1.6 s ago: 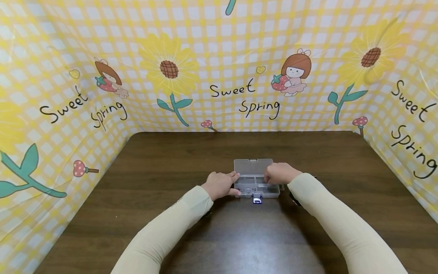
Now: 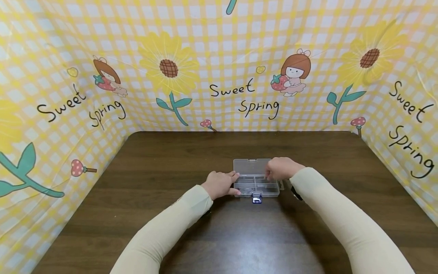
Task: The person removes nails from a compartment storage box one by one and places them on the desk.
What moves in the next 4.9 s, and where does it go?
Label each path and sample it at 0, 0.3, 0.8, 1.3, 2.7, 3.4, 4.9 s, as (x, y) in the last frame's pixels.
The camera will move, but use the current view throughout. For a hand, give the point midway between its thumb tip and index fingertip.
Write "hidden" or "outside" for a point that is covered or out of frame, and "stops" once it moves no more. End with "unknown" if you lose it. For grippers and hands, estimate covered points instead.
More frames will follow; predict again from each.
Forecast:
long silver nail: (264, 179) (270, 177) (282, 177) (294, 175) (303, 176) hidden hidden
right hand: (261, 179) (267, 177) (282, 177) (295, 177) (300, 180) (285, 175) (258, 182)

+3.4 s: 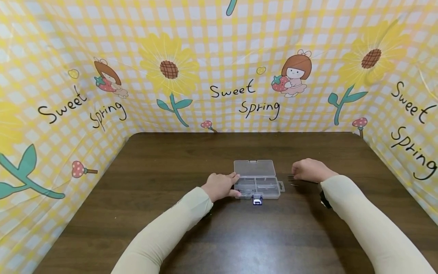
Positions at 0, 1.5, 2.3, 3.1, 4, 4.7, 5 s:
long silver nail: hidden hidden hidden hidden (279, 180) (301, 180) (305, 181)
right hand: (285, 176) (259, 183) (260, 182) (260, 181) (277, 178) (300, 180) (304, 182)

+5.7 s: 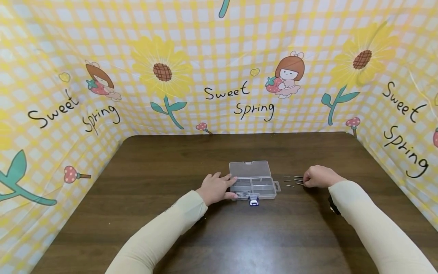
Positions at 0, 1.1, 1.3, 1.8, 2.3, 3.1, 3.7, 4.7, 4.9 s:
right hand: (297, 184) (292, 180) (286, 178) (270, 176) (258, 177) (255, 181) stops

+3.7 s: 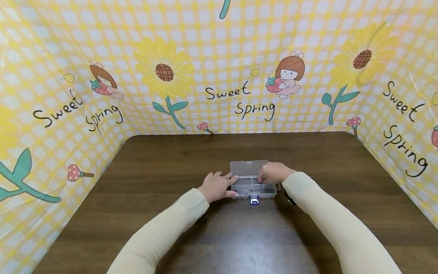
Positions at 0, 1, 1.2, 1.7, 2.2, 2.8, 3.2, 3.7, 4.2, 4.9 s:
long silver nail: hidden hidden (257, 182) (264, 179) (281, 179) (299, 180) (300, 184) (300, 186) (300, 185) (305, 186)
right hand: (255, 183) (256, 181) (257, 180) (262, 179) (280, 179) (297, 183) (299, 185) (299, 187) (298, 186) (289, 182)

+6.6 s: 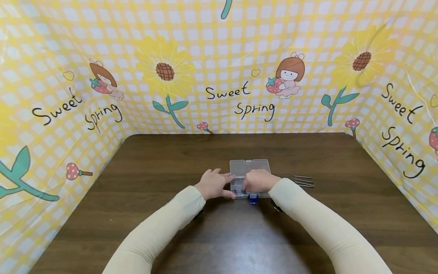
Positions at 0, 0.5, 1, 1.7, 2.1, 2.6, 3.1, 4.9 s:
long silver nail: hidden hidden hidden hidden hidden (241, 190) (247, 187) (319, 177)
right hand: (238, 190) (238, 192) (238, 192) (237, 192) (237, 193) (239, 190) (245, 184) (313, 179)

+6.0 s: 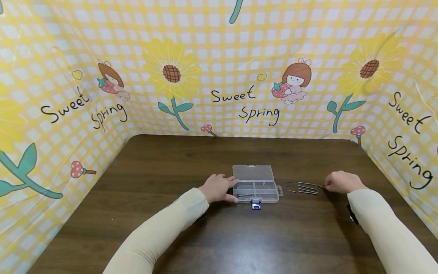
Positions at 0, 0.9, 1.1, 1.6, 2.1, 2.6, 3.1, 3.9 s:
right hand: (320, 188) (305, 185) (297, 186) (280, 185) (258, 184) (242, 189) (239, 193) (239, 195)

